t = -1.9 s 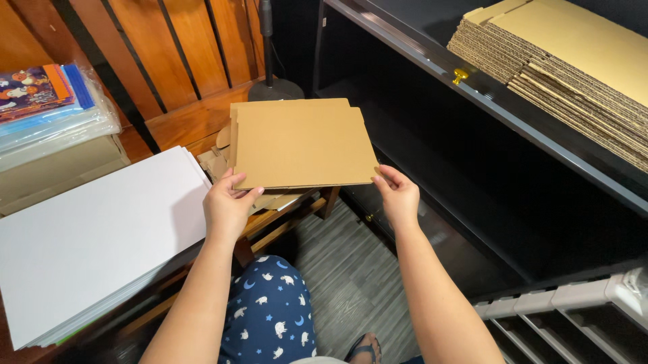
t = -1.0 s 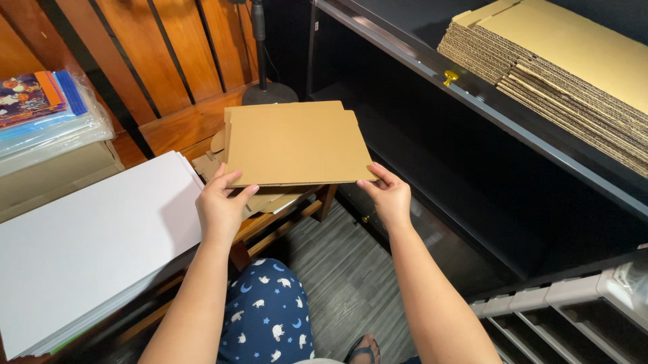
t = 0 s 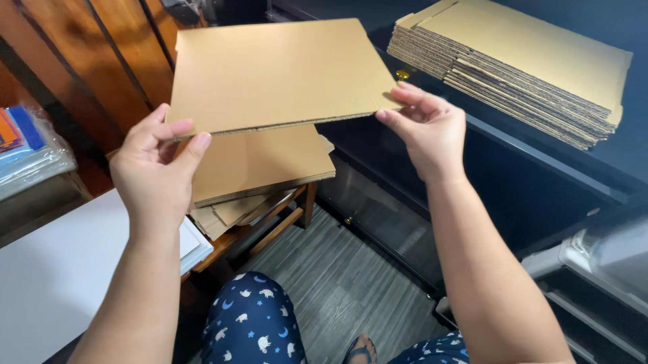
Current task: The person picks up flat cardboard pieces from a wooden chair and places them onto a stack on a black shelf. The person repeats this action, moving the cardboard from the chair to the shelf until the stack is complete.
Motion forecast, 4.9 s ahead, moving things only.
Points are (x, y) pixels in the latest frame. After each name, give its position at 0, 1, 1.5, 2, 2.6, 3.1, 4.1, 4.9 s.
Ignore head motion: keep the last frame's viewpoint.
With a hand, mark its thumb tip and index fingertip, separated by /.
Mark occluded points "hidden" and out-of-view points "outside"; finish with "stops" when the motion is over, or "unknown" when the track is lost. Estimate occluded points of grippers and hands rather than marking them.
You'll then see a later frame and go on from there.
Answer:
flat brown cardboard sheet: (278, 75) (574, 12) (580, 14) (566, 30) (568, 30) (567, 30) (573, 30) (467, 30)
left hand: (206, 138)/(191, 125) (433, 22)/outside (448, 22)/(441, 6) (445, 30)/(440, 17) (438, 35)/(438, 20) (433, 31)/(439, 20) (434, 29)/(441, 20) (416, 62)/(417, 47)
right hand: (378, 115)/(391, 92) (607, 87)/(633, 76) (600, 83)/(623, 76) (586, 93)/(599, 92) (587, 96)/(599, 96) (590, 100)/(607, 98) (599, 101)/(608, 100) (614, 103)/(647, 95)

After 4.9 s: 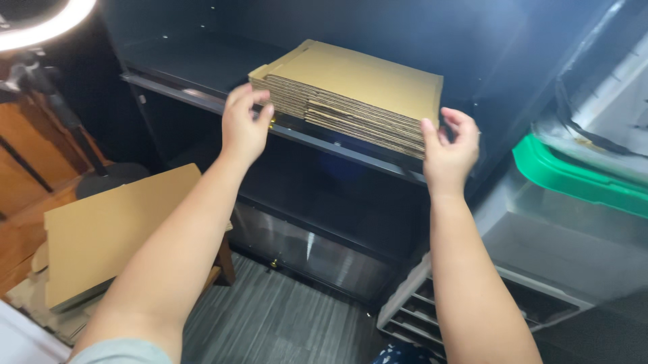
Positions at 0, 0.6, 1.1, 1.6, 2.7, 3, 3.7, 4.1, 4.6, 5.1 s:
flat brown cardboard sheet: (111, 227) (111, 227) (98, 240) (96, 241) (96, 238) (97, 237) (77, 213) (47, 179) (183, 89) (324, 60)
left hand: (270, 108)/(267, 95) (103, 270)/(78, 262) (96, 302)/(61, 287) (95, 297)/(57, 286) (88, 288)/(33, 281) (85, 289)/(33, 282) (77, 274)/(21, 264) (67, 256)/(0, 237) (150, 162)/(114, 135) (253, 93)/(236, 65)
right hand: (426, 121)/(444, 112) (271, 186)/(274, 178) (213, 237)/(221, 216) (217, 237)/(222, 217) (222, 222)/(229, 207) (216, 231)/(226, 209) (225, 206)/(230, 186) (252, 174)/(263, 143) (336, 126)/(350, 99) (405, 106)/(426, 87)

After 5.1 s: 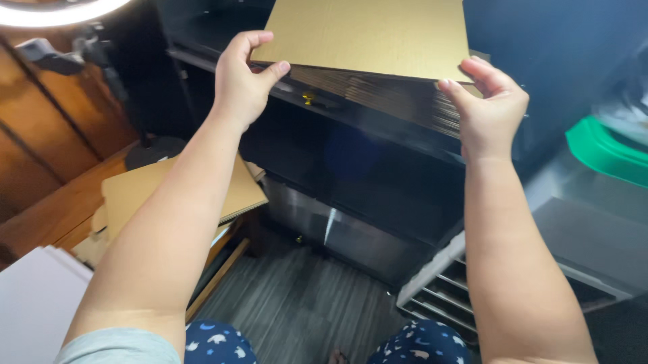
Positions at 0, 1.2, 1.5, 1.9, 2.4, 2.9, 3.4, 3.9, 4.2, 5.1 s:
flat brown cardboard sheet: (367, 28) (402, 44) stops
left hand: (288, 65)/(272, 36) (338, 51)/(323, 34) (336, 50)/(325, 38) (333, 53)/(326, 40) stops
right hand: (440, 81)/(464, 62) (455, 92)/(470, 85) (456, 91)/(472, 84) (458, 94)/(472, 88) (461, 98)/(472, 89) stops

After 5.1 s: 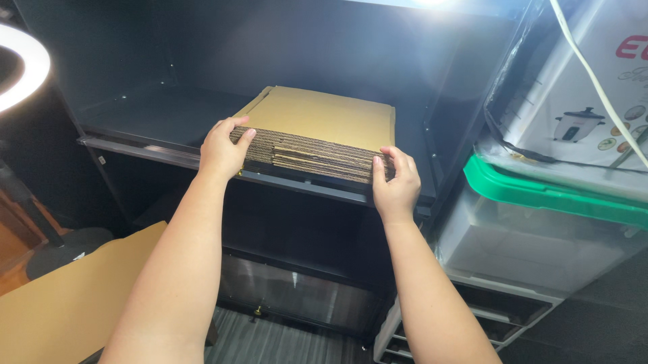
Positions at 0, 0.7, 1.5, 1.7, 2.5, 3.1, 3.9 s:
left hand: (253, 130)/(247, 122) (253, 130)/(247, 122) (253, 131)/(247, 122) (253, 131)/(247, 121) (253, 131)/(247, 122) (252, 131)/(247, 122) (221, 279)/(217, 264)

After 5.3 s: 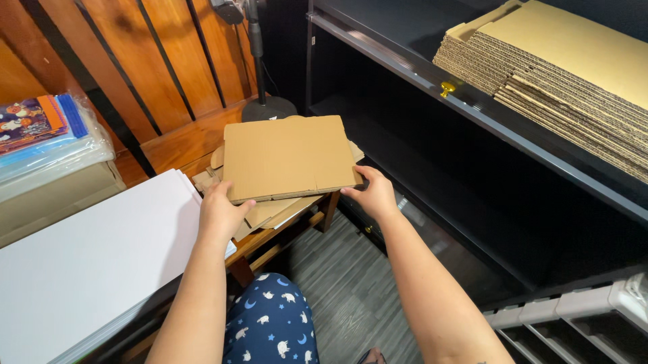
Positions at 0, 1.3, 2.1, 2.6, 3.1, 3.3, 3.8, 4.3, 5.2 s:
flat brown cardboard sheet with creased edge: (288, 157) (290, 154) (298, 151) (299, 140) (316, 107) (344, 77) (532, 1) (642, 16) (632, 43)
left hand: (252, 202)/(229, 183) (246, 185)/(232, 178) (263, 189)/(240, 175) (262, 182)/(240, 169) (246, 167)/(220, 148) (259, 142)/(232, 123) (409, 45)/(395, 26) (513, 14)/(511, 1) (508, 38)/(511, 28)
right hand: (342, 191)/(356, 167) (343, 183)/(355, 168) (355, 177)/(368, 162) (367, 170)/(380, 156) (424, 146)/(437, 123) (463, 126)/(480, 101) (632, 88)/outside outside outside

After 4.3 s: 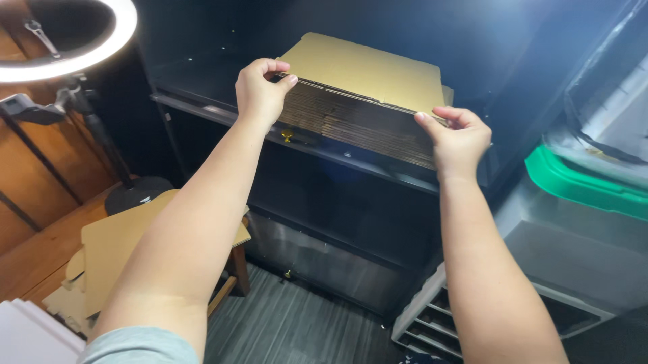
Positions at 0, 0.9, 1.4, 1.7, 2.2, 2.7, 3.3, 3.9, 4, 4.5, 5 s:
flat brown cardboard sheet with creased edge: (362, 71) (373, 86) (372, 89) stops
left hand: (294, 78)/(289, 70) (308, 93)/(308, 85) (301, 93)/(303, 84) (296, 92)/(301, 83) (296, 92)/(302, 83) (296, 92)/(301, 84) (295, 92)/(301, 85) (299, 105)/(300, 86) (300, 111)/(300, 86) (265, 156)/(256, 138) (140, 263)/(129, 257)
right hand: (418, 113)/(434, 109) (419, 124)/(434, 117) (420, 125)/(436, 118) (420, 126)/(436, 119) (421, 127)/(436, 121) (422, 127)/(437, 121) (421, 129)/(435, 122) (422, 130)/(436, 124) (422, 130)/(437, 124) (417, 137)/(427, 132) (284, 199)/(286, 193)

